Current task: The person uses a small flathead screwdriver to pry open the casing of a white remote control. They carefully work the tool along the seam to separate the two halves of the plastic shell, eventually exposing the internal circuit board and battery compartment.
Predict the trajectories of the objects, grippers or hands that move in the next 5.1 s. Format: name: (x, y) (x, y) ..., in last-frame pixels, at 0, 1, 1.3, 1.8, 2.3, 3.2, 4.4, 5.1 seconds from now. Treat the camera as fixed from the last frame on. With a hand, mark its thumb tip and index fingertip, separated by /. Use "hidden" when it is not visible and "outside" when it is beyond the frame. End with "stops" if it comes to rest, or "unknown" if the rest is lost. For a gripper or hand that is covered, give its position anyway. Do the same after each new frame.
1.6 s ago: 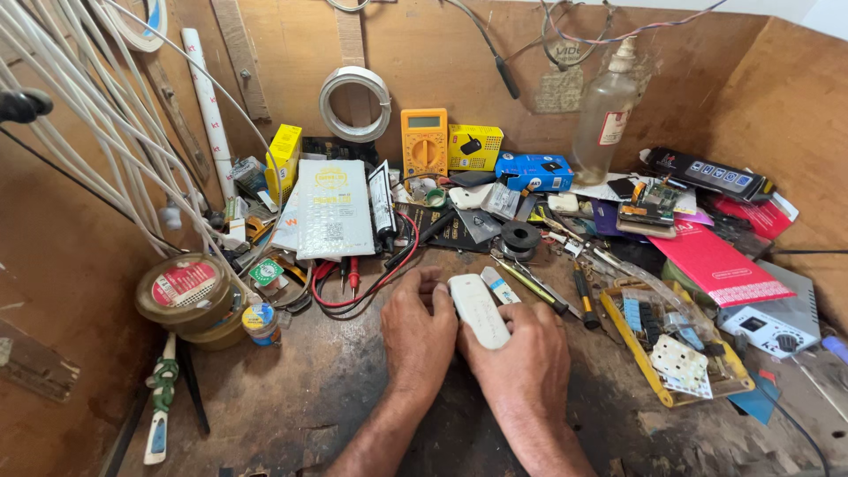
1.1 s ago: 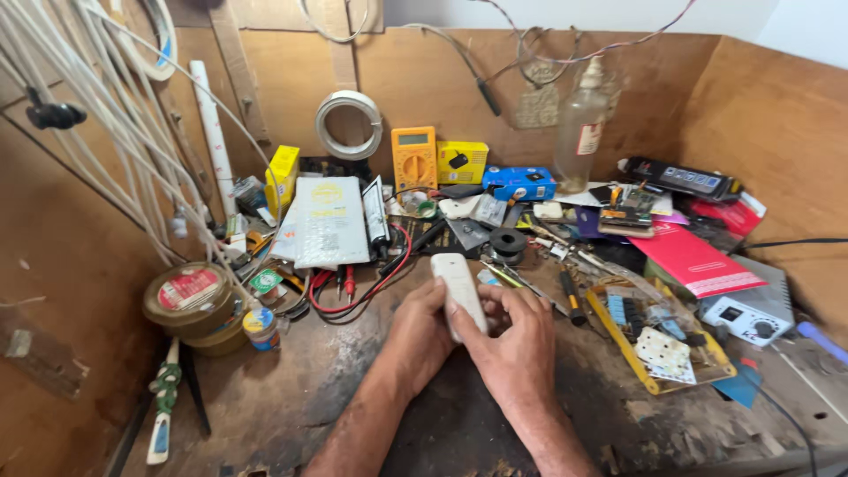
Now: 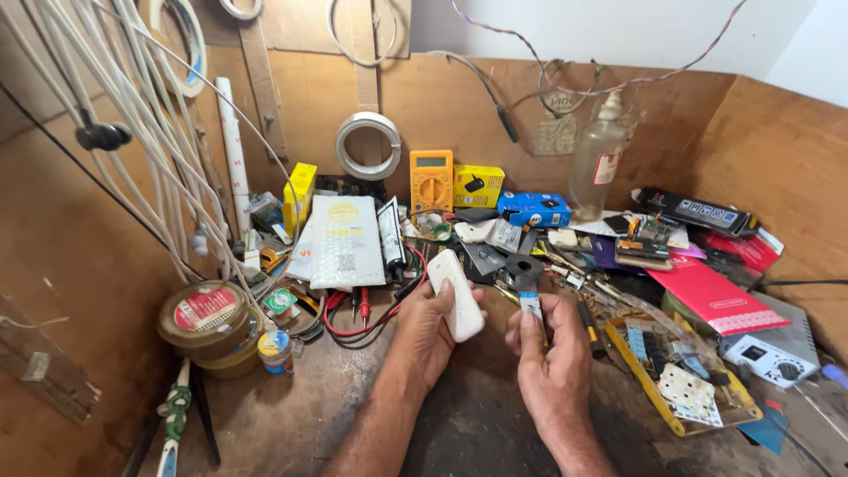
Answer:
small metal pry tool with blue band: (530, 305) (505, 336) (503, 332) (512, 322) (507, 325) (526, 320) (517, 323) (505, 307)
left hand: (446, 280)/(463, 276) (452, 281)/(447, 266) (453, 282)/(447, 267) (401, 265)/(444, 267) (400, 265)/(447, 265) (420, 279)/(443, 269) (416, 274)/(431, 262) (454, 283)/(418, 255)
right hand: (524, 312)/(523, 309) (488, 328)/(494, 310) (486, 327)/(490, 313) (463, 335)/(511, 300) (475, 338)/(503, 296) (502, 326)/(522, 298) (480, 330)/(507, 300) (508, 309)/(505, 300)

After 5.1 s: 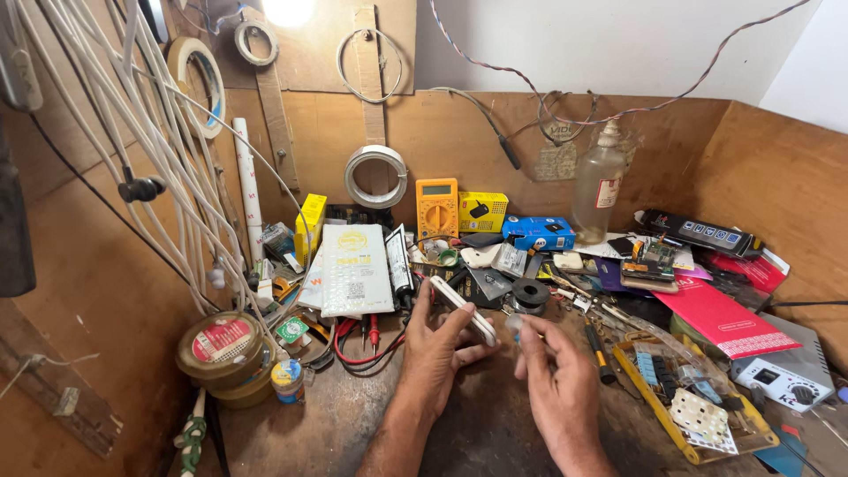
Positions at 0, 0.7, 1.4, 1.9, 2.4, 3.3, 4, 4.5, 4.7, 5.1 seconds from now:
white keypad mobile phone: (464, 310) (462, 308) (465, 314) (463, 315) (457, 317) (454, 316) (453, 314) (450, 319) stops
small metal pry tool with blue band: (518, 331) (526, 345) (525, 358) (520, 356) (516, 354) (512, 332) (512, 342) (498, 349) (509, 359) (511, 350)
left hand: (468, 309)/(431, 280) (468, 301)/(431, 277) (463, 301)/(456, 291) (467, 303)/(448, 287) (465, 302)/(433, 294) (460, 302)/(429, 288) (449, 305)/(448, 283) (453, 297)/(438, 276) (469, 314)/(441, 280) (452, 310)/(452, 301)
right hand: (522, 334)/(518, 324) (512, 340)/(515, 321) (501, 346)/(505, 331) (501, 347)/(507, 342) (501, 340)/(507, 340) (501, 335)/(501, 331) (511, 338)/(507, 329) (494, 351)/(493, 339) (491, 349)/(493, 336) (501, 343)/(502, 334)

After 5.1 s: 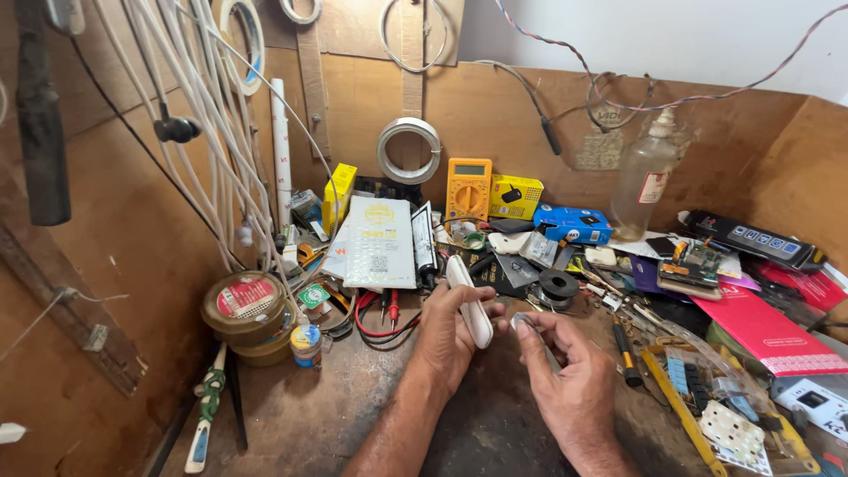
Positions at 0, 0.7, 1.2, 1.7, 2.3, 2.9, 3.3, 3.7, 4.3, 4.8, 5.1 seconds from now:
small metal pry tool with blue band: (533, 338) (499, 286) (492, 281) (492, 281) (490, 283) (490, 290) (494, 297) (506, 326) (506, 326) (491, 302) (501, 329)
left hand: (474, 292)/(474, 283) (455, 275)/(473, 260) (459, 275)/(475, 262) (465, 276)/(477, 262) (465, 277)/(479, 264) (471, 285)/(479, 264) (470, 281)/(481, 268) (471, 281)/(483, 268) (469, 280)/(483, 266) (466, 280)/(477, 269) (460, 278)/(473, 267)
right hand: (523, 330)/(523, 321) (487, 287)/(490, 273) (486, 285)/(492, 273) (486, 281)/(488, 268) (485, 284)/(491, 270) (489, 295)/(495, 278) (494, 299)/(495, 286) (496, 307)/(493, 301) (498, 311)/(495, 300) (489, 306)/(491, 292) (498, 324)/(494, 310)

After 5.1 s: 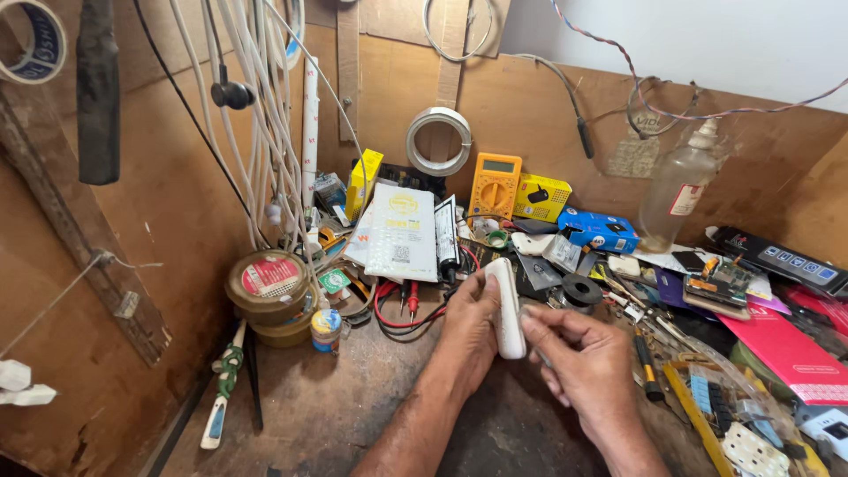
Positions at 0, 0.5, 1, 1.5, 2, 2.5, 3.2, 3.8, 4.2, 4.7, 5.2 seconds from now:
white keypad mobile phone: (506, 309) (507, 309) (504, 309) (500, 303) (498, 301) (480, 313) (472, 312) (485, 303) (506, 277) (503, 278) (510, 286)
small metal pry tool with blue band: (531, 331) (528, 325) (531, 344) (527, 348) (553, 358) (543, 361) (526, 353) (549, 361) (559, 346) (566, 338) (579, 338)
left hand: (491, 276)/(504, 266) (495, 278)/(504, 268) (491, 277)/(499, 270) (487, 274)/(496, 275) (491, 274)/(500, 270) (467, 262)/(481, 280) (438, 263)/(471, 279) (471, 268)/(501, 290) (493, 262)/(518, 263) (498, 258)/(498, 253) (508, 255)/(516, 269)
right hand: (530, 326)/(525, 312) (526, 340)/(532, 322) (529, 343)/(524, 331) (526, 353)/(523, 339) (548, 339)/(542, 332) (538, 342)/(532, 341) (517, 349)/(512, 344) (548, 333)/(541, 336) (557, 314)/(552, 322) (558, 312)/(554, 312) (557, 321)/(566, 310)

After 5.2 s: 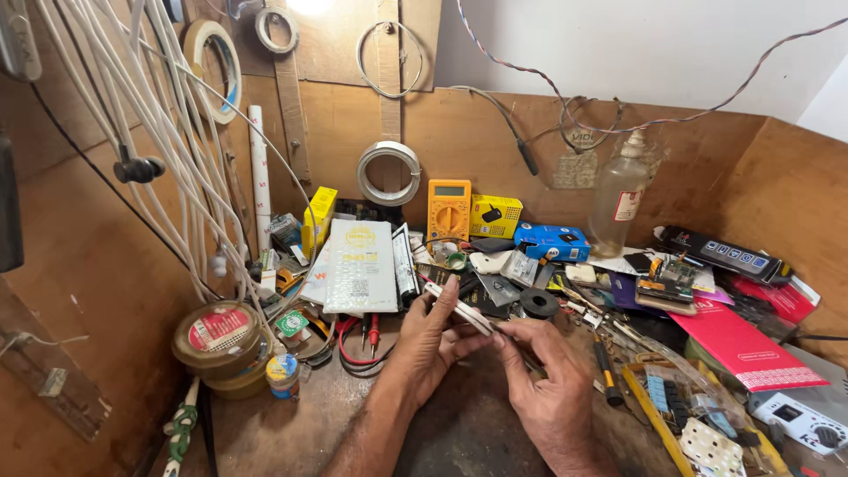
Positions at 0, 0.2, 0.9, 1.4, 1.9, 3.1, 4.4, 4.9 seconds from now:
white keypad mobile phone: (458, 309) (462, 308) (464, 313) (462, 313) (458, 313) (458, 315) (468, 330) (466, 318)
small metal pry tool with blue band: (523, 355) (524, 352) (520, 362) (518, 365) (517, 362) (514, 345) (508, 354) (559, 343)
white phone back cover: hidden hidden hidden hidden hidden (442, 305) (456, 324) (487, 324)
left hand: (450, 280)/(465, 290) (451, 282)/(465, 285) (456, 284)/(465, 290) (454, 285)/(465, 290) (460, 289)/(449, 292) (472, 310)/(443, 267) (475, 324)/(482, 300) (461, 329)/(467, 289)
right hand: (501, 341)/(508, 329) (498, 341)/(503, 327) (495, 347)/(498, 332) (497, 346)/(500, 332) (493, 341)/(497, 328) (500, 337)/(503, 328) (486, 349)/(490, 329) (540, 317)/(545, 312)

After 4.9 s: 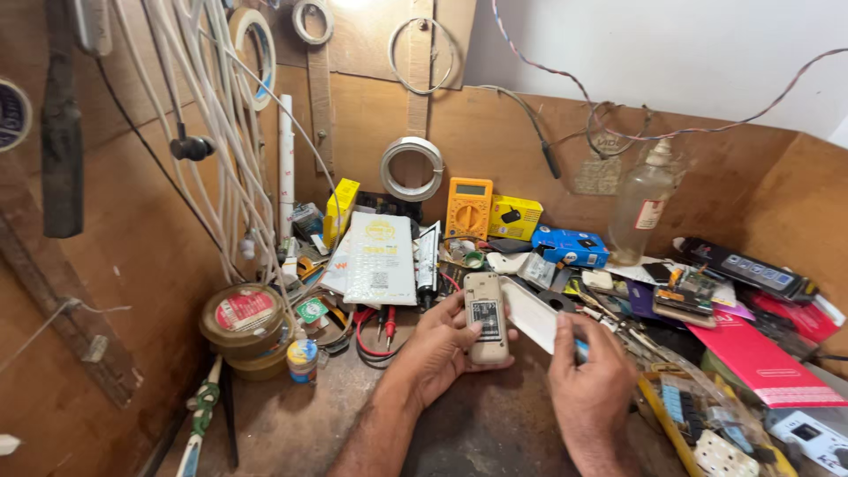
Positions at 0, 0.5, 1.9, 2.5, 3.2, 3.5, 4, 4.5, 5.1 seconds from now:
white keypad mobile phone: (486, 318) (478, 317) (482, 319) (467, 312) (481, 323) (484, 318) (465, 314) (464, 320) (467, 323)
small metal pry tool with blue band: (580, 348) (586, 340) (575, 355) (534, 358) (541, 347) (551, 342) hidden hidden hidden
white phone back cover: (533, 318) (517, 338) (517, 338) (517, 338) (517, 338) (517, 338) (517, 338) (517, 331) (516, 329)
black phone battery: (486, 321) (478, 322) (540, 333) (529, 374) (526, 379) (526, 379) (536, 376) (556, 362) (536, 359)
left hand: (481, 328)/(488, 289) (486, 318)/(486, 288) (465, 295)/(487, 276) (442, 285)/(477, 278) (484, 329)/(471, 282) (474, 323)/(470, 281) (451, 302)/(456, 282) (438, 284)/(475, 277) (443, 278)/(485, 269)
right hand: (563, 321)/(567, 317) (562, 323)/(596, 312) (536, 330)/(545, 325) (490, 363)/(518, 337) (515, 336)/(538, 336) (529, 327)/(548, 331) (497, 390)/(526, 332) (515, 342)/(544, 333) (554, 327)/(531, 344)

